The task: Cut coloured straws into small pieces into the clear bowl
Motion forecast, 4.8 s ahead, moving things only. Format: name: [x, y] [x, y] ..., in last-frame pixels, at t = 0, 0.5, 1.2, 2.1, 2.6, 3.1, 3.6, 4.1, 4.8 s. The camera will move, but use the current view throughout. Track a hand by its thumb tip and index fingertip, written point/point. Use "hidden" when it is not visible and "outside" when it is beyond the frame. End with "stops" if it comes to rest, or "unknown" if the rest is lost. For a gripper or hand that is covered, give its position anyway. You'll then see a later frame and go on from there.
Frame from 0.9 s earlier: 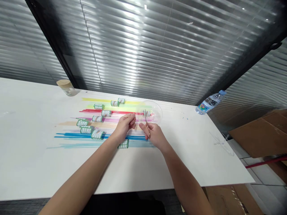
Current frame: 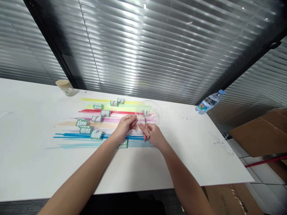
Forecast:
left hand: [139, 116]/[133, 124] [139, 115]/[133, 124] [139, 115]/[133, 124] [139, 115]/[132, 122] [138, 115]/[132, 122] [140, 116]/[135, 123] [140, 116]/[136, 123] [140, 116]/[137, 121] [134, 111]/[128, 120]

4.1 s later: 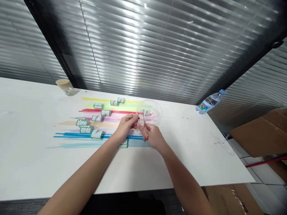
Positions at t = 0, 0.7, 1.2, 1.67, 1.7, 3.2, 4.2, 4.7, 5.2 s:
left hand: [140, 115]/[138, 121] [134, 110]/[128, 120] [135, 112]/[128, 120] [134, 112]/[128, 119] [134, 112]/[128, 119] [136, 114]/[131, 121] [137, 114]/[131, 120] [138, 115]/[133, 121] [139, 116]/[133, 122]

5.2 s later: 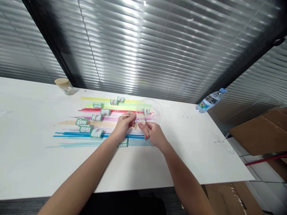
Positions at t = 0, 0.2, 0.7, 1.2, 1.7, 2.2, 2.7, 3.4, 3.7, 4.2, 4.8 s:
left hand: [139, 115]/[133, 121] [139, 115]/[133, 120] [136, 111]/[133, 119] [133, 110]/[129, 118] [134, 113]/[129, 118] [134, 112]/[129, 118] [134, 112]/[129, 118] [136, 113]/[131, 119] stops

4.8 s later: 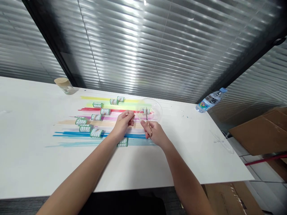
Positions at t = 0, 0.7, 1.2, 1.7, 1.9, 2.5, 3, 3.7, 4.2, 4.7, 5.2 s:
right hand: [140, 121]/[147, 133] [139, 123]/[148, 134] [138, 124]/[147, 134] [139, 124]/[146, 133] [139, 124]/[147, 133] [139, 122]/[147, 134] [139, 121]/[146, 134] [136, 126]/[147, 135] [137, 125]/[147, 135] [138, 124]/[147, 135] [139, 122]/[148, 134]

